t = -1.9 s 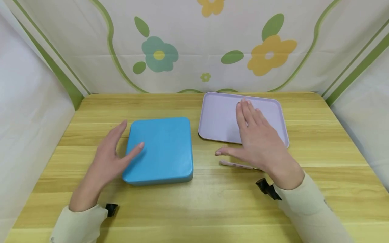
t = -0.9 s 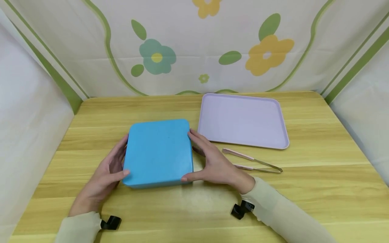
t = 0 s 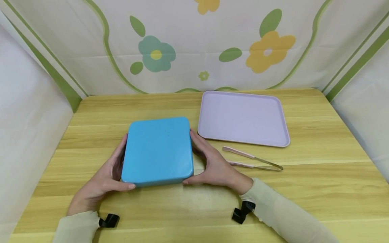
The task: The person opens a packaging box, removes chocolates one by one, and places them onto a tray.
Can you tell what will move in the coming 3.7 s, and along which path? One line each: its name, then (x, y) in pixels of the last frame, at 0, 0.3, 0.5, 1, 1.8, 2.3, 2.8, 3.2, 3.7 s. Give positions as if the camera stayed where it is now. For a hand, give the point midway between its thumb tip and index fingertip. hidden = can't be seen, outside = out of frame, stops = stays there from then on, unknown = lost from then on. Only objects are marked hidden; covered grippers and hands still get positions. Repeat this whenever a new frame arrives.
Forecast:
blue square tin lid: (158, 150) (158, 150) (158, 150) (157, 150) (157, 150) (158, 149) (157, 150) (155, 145) (155, 125)
left hand: (128, 159) (128, 160) (129, 161) (128, 160) (127, 160) (128, 161) (128, 161) (125, 153) (125, 124)

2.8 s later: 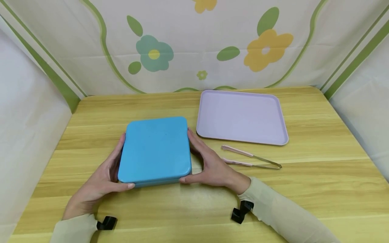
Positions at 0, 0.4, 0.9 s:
blue square tin lid: (156, 149) (153, 144) (153, 125)
left hand: (126, 161) (124, 153) (124, 124)
right hand: (184, 155) (182, 149) (183, 126)

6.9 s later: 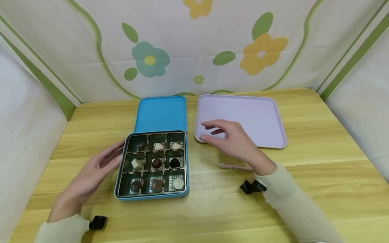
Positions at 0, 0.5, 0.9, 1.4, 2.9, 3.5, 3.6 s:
pink-tipped metal tongs: (243, 167) (243, 167) (249, 164) (251, 165) (222, 147) (196, 138) (195, 137)
left hand: (120, 149) (123, 172) (122, 176) stops
right hand: (201, 132) (245, 153) (252, 160) (252, 166) (224, 149) (200, 138) (197, 138)

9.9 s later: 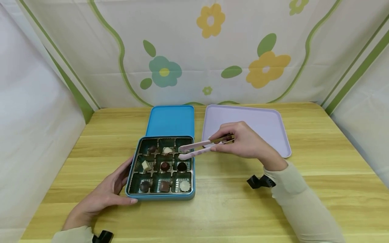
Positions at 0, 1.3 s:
pink-tipped metal tongs: (207, 146) (192, 156)
right hand: (211, 147) (194, 158)

